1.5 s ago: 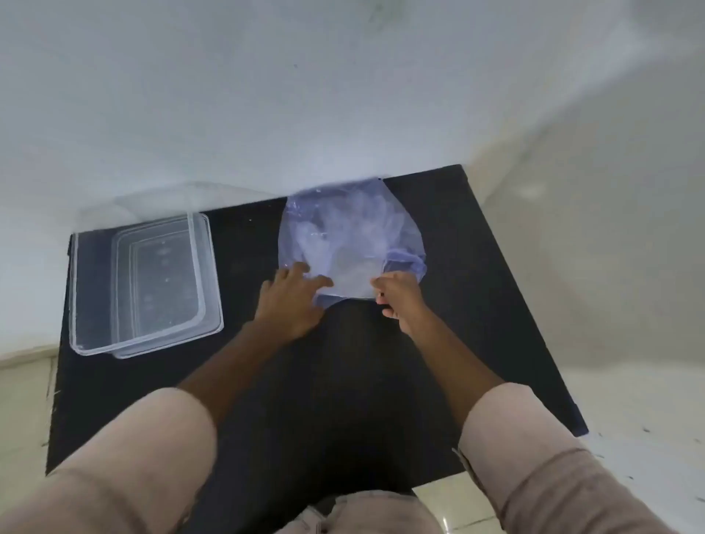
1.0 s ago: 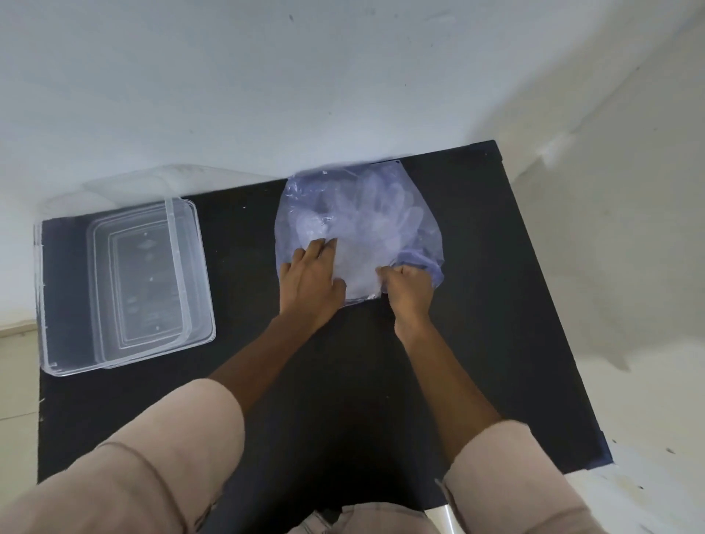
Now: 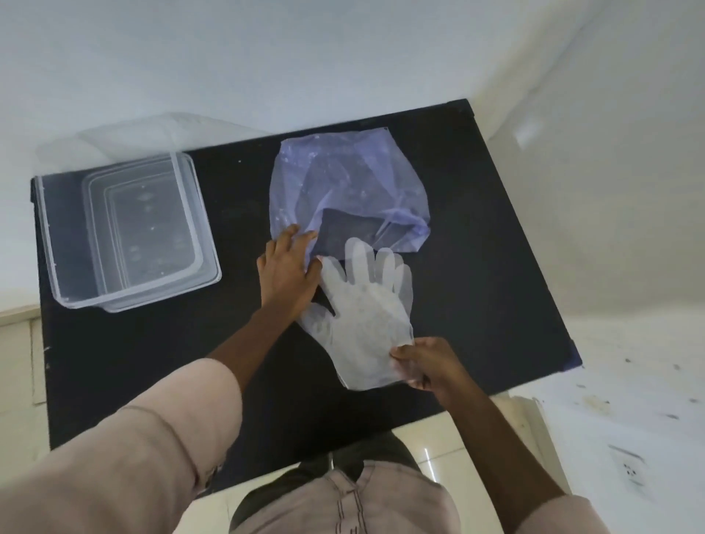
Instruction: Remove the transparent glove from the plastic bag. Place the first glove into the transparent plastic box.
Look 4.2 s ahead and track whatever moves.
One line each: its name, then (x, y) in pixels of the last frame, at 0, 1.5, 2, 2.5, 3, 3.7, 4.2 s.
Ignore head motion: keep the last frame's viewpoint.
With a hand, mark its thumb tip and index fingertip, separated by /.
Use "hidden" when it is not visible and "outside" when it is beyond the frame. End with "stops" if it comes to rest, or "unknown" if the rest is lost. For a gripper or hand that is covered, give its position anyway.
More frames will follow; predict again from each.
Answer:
transparent plastic glove: (368, 316) (338, 350) (334, 349) (344, 355) (377, 316) (373, 289) (361, 287)
transparent plastic glove: (362, 318) (344, 335) (343, 332) (348, 339) stops
left hand: (314, 269)/(310, 243) (280, 399)/(283, 392) (331, 460)/(310, 402) (330, 465)/(310, 400) (317, 433)/(317, 400) (303, 251)/(300, 240) (344, 228)/(329, 204)
right hand: (390, 355)/(394, 356) (320, 399)/(326, 402) (327, 377)/(331, 379) (359, 339)/(360, 341) (390, 257)/(387, 259) (391, 181)/(365, 201) (334, 179)/(311, 193)

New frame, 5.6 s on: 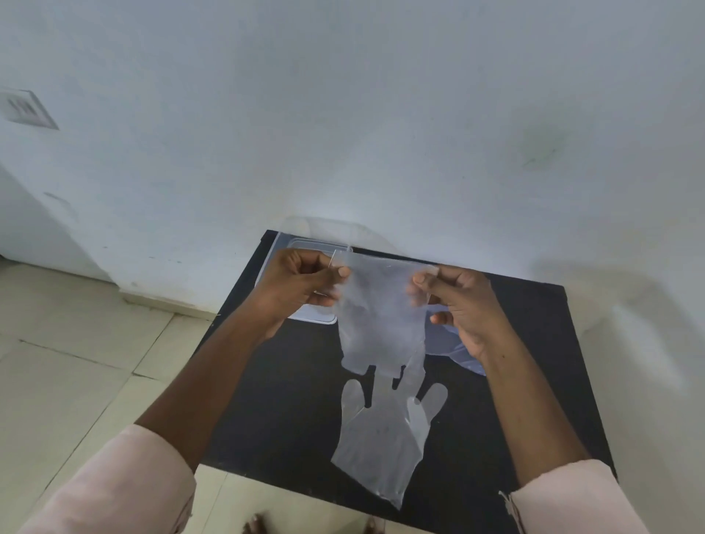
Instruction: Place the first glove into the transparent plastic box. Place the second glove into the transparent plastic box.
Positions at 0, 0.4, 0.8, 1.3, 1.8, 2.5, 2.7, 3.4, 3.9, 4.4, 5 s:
transparent plastic glove: (381, 317) (321, 333) (270, 325) (265, 262) (303, 226) (305, 208) (308, 241) (308, 267) (305, 275) stops
left hand: (346, 272)/(341, 279) (279, 269)/(287, 274) (234, 260)/(242, 272) (236, 208)/(244, 219) (281, 171)/(285, 177) (280, 201)/(280, 207) (281, 251)/(282, 255) (282, 281)/(282, 283) (281, 283)/(284, 279) (282, 245)/(288, 242) (319, 356)/(330, 358)
right hand: (415, 276)/(411, 280) (350, 274)/(342, 278) (299, 273)/(289, 277) (300, 221)/(289, 225) (332, 184)/(323, 180) (325, 208)/(323, 215) (322, 257)/(326, 268) (323, 292)/(323, 294) (325, 287)/(322, 293) (325, 262)/(324, 259) (351, 373)/(347, 369)

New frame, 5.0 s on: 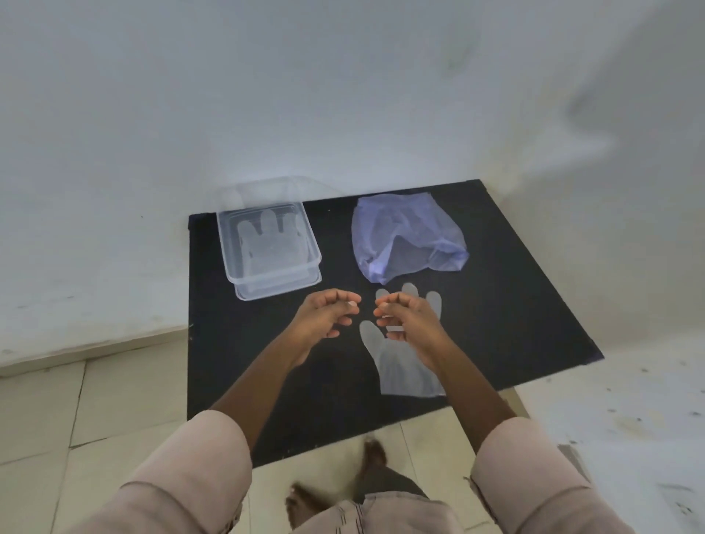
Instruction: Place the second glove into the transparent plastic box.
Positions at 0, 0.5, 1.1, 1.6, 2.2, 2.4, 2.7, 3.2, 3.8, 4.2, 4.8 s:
transparent plastic glove: (403, 350) (403, 350) (400, 338) (415, 333) (406, 304) (399, 315) (400, 324) (411, 296) (412, 257) (416, 249) (424, 245)
left hand: (354, 304)/(362, 302) (394, 356)/(399, 355) (408, 408)/(395, 375) (409, 362)/(405, 366) (433, 320)/(433, 323) (443, 311)/(438, 315) (421, 285)/(430, 289) (400, 291)/(394, 262) (384, 294)/(396, 260) (386, 308)/(399, 282) (417, 235)/(413, 221)
right hand: (384, 307)/(378, 306) (458, 375)/(459, 381) (446, 371)/(447, 367) (468, 346)/(471, 340) (432, 349)/(439, 312) (420, 340)/(429, 308) (441, 305)/(437, 308) (447, 262)/(441, 264) (454, 220)/(447, 227) (458, 210)/(453, 214) (465, 209)/(457, 213)

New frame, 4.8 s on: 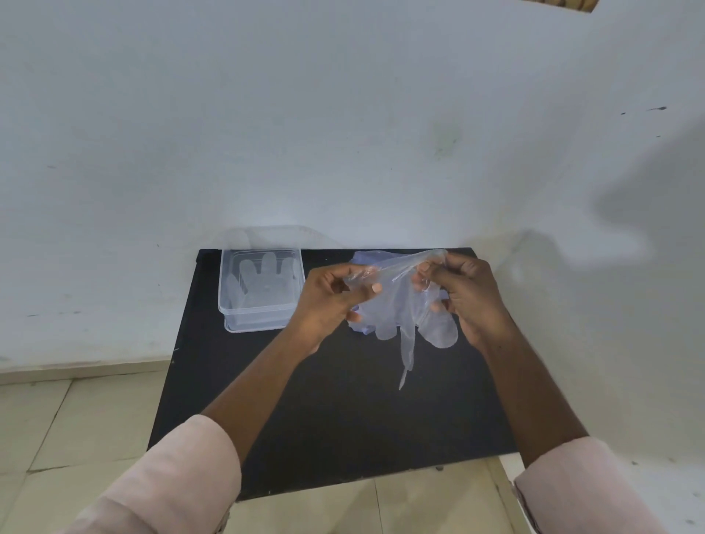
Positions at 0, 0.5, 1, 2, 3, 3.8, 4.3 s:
transparent plastic glove: (401, 299) (385, 306) (347, 321) (282, 249) (268, 263) (250, 194) (248, 177)
left hand: (379, 284)/(377, 273) (359, 266)/(363, 270) (321, 269)/(324, 275) (245, 242)/(252, 249) (240, 212)/(243, 218) (225, 171)/(226, 175) (224, 172)/(228, 175)
right hand: (423, 267)/(417, 271) (421, 271)/(414, 275) (387, 273)/(379, 275) (314, 234)/(307, 231) (295, 215)/(287, 217) (276, 176)/(269, 180) (273, 166)/(279, 160)

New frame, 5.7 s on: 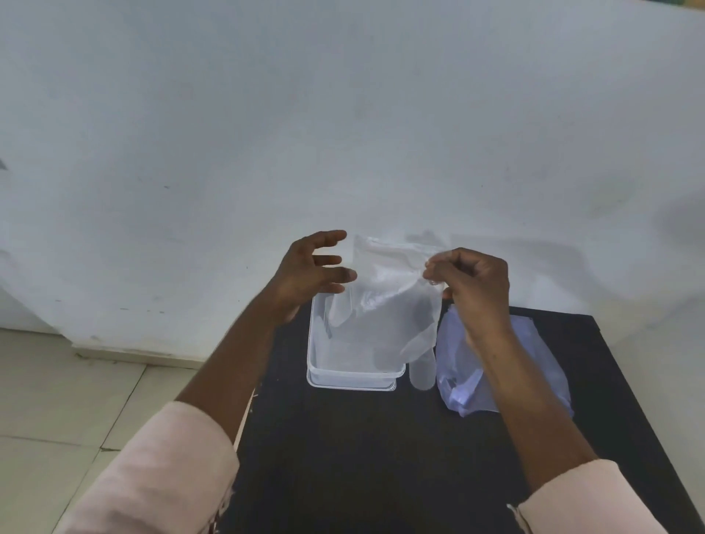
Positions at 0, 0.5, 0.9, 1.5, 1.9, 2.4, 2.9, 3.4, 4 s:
transparent plastic glove: (389, 295) (402, 309) (398, 294) (388, 287) (370, 295) (375, 227) (361, 292) (354, 310) (355, 330)
left hand: (356, 275)/(348, 237) (375, 258)/(380, 263) (369, 250)/(376, 259) (366, 241)/(372, 251) (344, 245)/(351, 247) (344, 197)/(351, 200) (333, 326)/(332, 330) (331, 342)/(331, 346) (335, 356)/(323, 358)
right hand: (431, 271)/(427, 269) (443, 274)/(441, 275) (437, 264)/(436, 263) (424, 256)/(419, 258) (407, 252)/(400, 256) (406, 208)/(400, 212) (377, 325)/(375, 330) (378, 345)/(378, 346) (382, 361)/(377, 361)

